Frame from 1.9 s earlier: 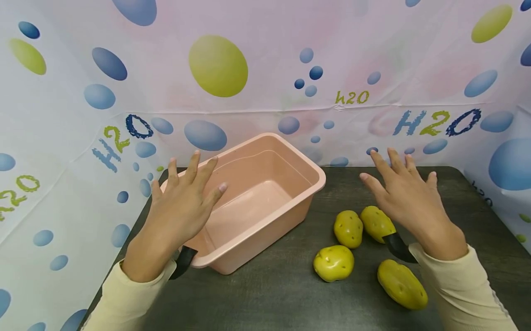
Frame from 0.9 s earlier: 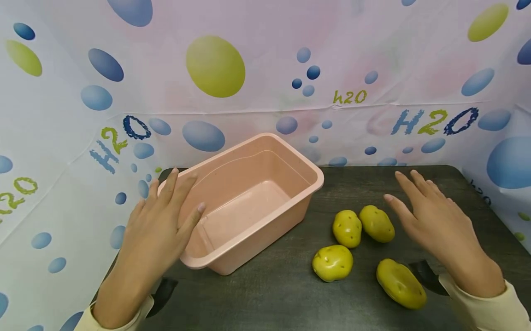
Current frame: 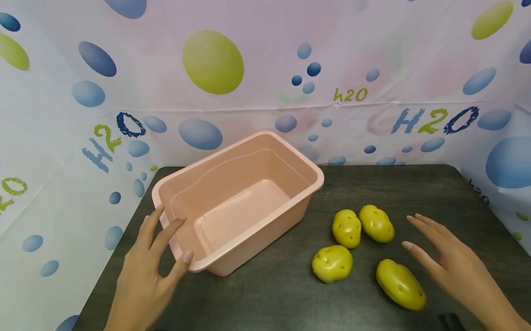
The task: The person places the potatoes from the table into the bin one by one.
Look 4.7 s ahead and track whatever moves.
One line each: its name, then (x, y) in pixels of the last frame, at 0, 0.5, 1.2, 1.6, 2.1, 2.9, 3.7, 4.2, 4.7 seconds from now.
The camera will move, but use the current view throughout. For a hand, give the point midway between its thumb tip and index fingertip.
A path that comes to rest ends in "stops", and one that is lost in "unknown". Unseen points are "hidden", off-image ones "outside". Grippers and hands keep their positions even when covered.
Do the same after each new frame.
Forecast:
long yellow potato: (401, 284) (401, 284) (401, 284) (401, 284) (396, 283) (396, 281) (391, 264) (373, 246) (342, 226)
left hand: (189, 235) (197, 248) (196, 251) stops
right hand: (405, 231) (391, 263) (382, 272) (383, 274) (379, 278) (382, 276) (375, 264) (357, 249) (327, 229)

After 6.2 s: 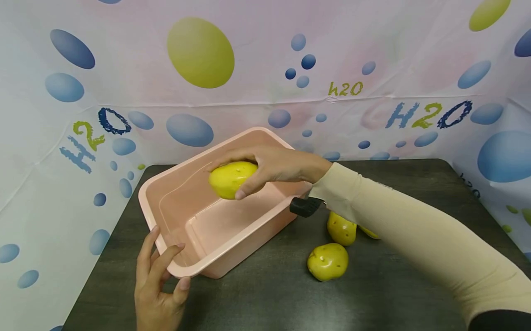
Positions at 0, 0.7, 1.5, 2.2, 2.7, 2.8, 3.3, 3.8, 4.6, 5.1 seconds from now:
long yellow potato: (235, 179) (195, 184) (195, 196) (250, 221) stops
right hand: (222, 183) (179, 188) (176, 200) (182, 193) (186, 188) (189, 185) (224, 173) (289, 165) (358, 174) (379, 187)

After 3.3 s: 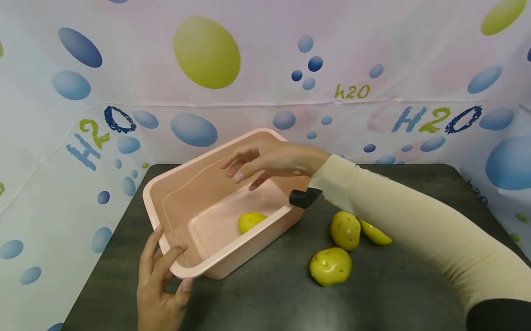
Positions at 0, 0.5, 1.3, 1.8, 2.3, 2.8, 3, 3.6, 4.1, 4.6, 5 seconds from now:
right hand: (228, 174) (293, 168) (364, 178) (385, 192) (391, 205) (392, 210) (390, 212) (380, 211) (374, 212) (368, 217) (364, 219)

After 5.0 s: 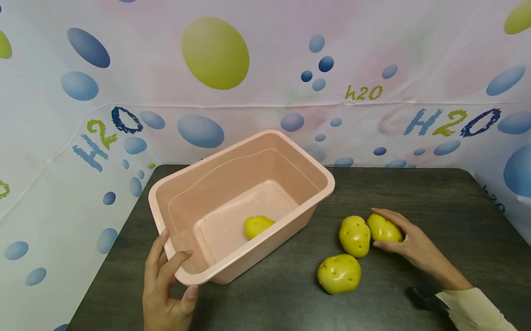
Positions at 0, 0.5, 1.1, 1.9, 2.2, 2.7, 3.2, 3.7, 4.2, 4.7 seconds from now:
oval yellow potato: (385, 230) (386, 233) (391, 234) (399, 237) (401, 238) (403, 237) (401, 235) (396, 229) (393, 217) (382, 206)
right hand: (374, 224) (374, 228) (379, 229) (387, 232) (389, 233) (390, 233) (387, 232) (382, 226) (379, 214) (369, 202)

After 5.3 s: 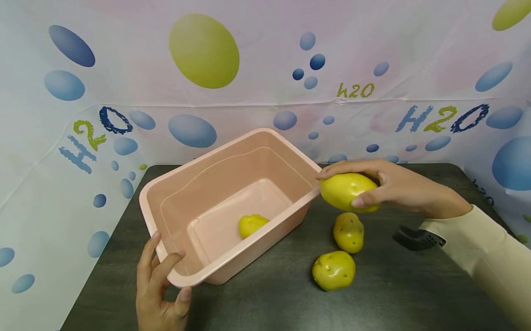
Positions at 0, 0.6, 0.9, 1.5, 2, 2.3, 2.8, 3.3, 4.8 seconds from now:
oval yellow potato: (350, 192) (310, 181) (280, 175) (243, 171) (219, 182) (210, 195) (198, 216) (235, 236) (235, 236)
right hand: (334, 188) (294, 179) (264, 172) (224, 168) (197, 182) (187, 196) (181, 209) (189, 202) (292, 160)

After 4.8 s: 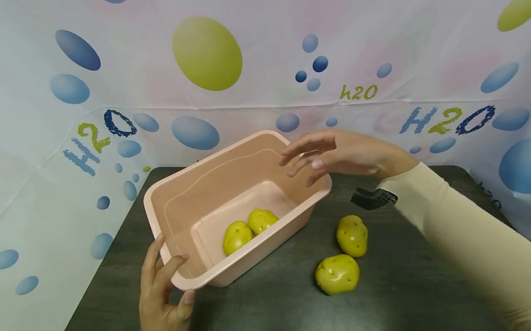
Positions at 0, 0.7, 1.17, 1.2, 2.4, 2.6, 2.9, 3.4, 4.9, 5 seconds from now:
right hand: (294, 162) (359, 179) (379, 194) (381, 194) (379, 218) (377, 220) (367, 225) (353, 224) (339, 229) (339, 230)

